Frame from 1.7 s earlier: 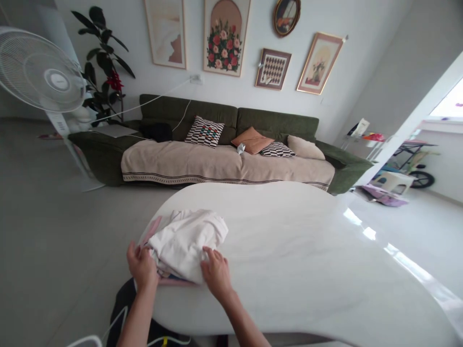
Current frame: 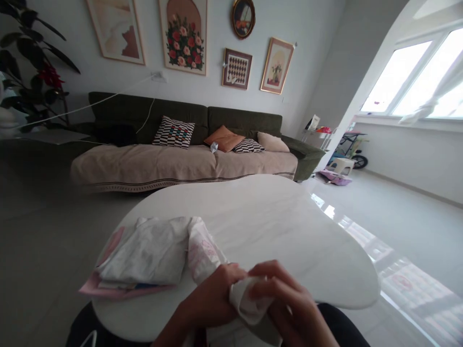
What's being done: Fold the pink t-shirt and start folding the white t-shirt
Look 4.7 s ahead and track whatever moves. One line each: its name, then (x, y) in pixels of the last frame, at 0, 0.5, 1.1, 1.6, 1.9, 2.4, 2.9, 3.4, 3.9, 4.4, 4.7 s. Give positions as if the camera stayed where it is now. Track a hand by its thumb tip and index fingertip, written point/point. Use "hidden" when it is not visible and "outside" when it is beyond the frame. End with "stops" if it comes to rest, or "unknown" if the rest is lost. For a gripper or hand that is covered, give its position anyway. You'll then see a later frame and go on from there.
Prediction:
white t-shirt with pink print: (213, 265) (270, 215) (282, 232) (264, 232) (268, 173) (254, 244) (255, 248) (253, 234) (252, 232) (248, 232) (252, 230)
left hand: (246, 304)/(265, 281) (248, 174)/(241, 161) (217, 192)/(204, 186) (216, 163)/(208, 170) (212, 138)/(213, 136) (224, 279)/(220, 278) (234, 245)/(233, 233) stops
right hand: (261, 301)/(252, 289) (325, 186)/(328, 187) (363, 187)/(361, 190) unknown

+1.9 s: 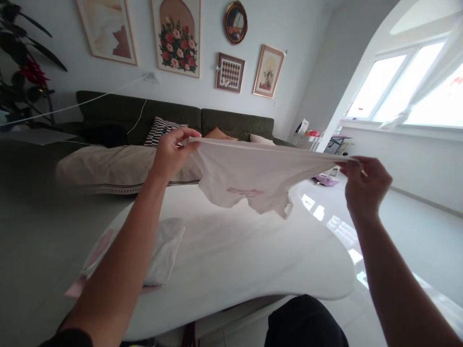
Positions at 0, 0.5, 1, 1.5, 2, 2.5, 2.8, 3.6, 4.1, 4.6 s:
white t-shirt with pink print: (252, 175) (243, 243) (244, 247) (243, 234) (243, 232) (238, 232) (242, 230) (240, 241) (237, 242) (237, 237)
left hand: (199, 144)/(200, 141) (213, 276)/(209, 276) (224, 245)/(223, 233) (223, 244)/(223, 232) (222, 246)/(224, 231) (223, 245)/(224, 230) (222, 246)/(224, 230) (222, 248)/(221, 239) (193, 286)/(199, 282) (195, 272)/(195, 276)
right hand: (346, 163)/(342, 161) (297, 265)/(298, 268) (279, 240)/(281, 241) (270, 209)/(272, 210) (279, 203)/(280, 204) (246, 204)/(248, 200) (208, 210)/(209, 205) (289, 270)/(289, 265) (289, 273)/(289, 269) (302, 258)/(302, 257)

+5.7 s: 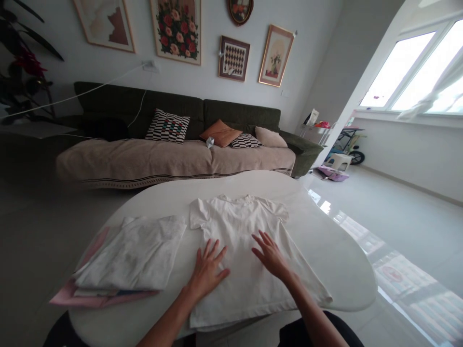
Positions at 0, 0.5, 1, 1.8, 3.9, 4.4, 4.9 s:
white t-shirt with pink print: (246, 256) (241, 235) (246, 229) (241, 254) (256, 244) (255, 244) (244, 253)
left hand: (227, 268)/(228, 248) (222, 266)/(228, 249) (211, 262)/(227, 249) (214, 268)/(209, 248) (229, 189)/(226, 187) (231, 219)/(228, 210) (219, 219)/(219, 209)
right hand: (255, 250)/(255, 238) (230, 213)/(233, 205) (195, 205)/(197, 196) (306, 264)/(309, 262) unknown

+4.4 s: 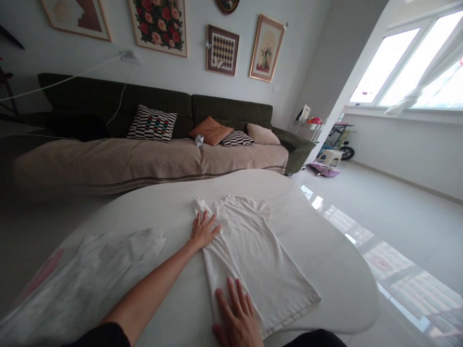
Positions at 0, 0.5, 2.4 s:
white t-shirt with pink print: (246, 258) (233, 271) (226, 264)
left hand: (219, 229)/(216, 217) (205, 229)/(205, 218) (213, 246)/(213, 230)
right hand: (219, 320)/(217, 291) (161, 345)/(176, 303) (241, 208)/(244, 207)

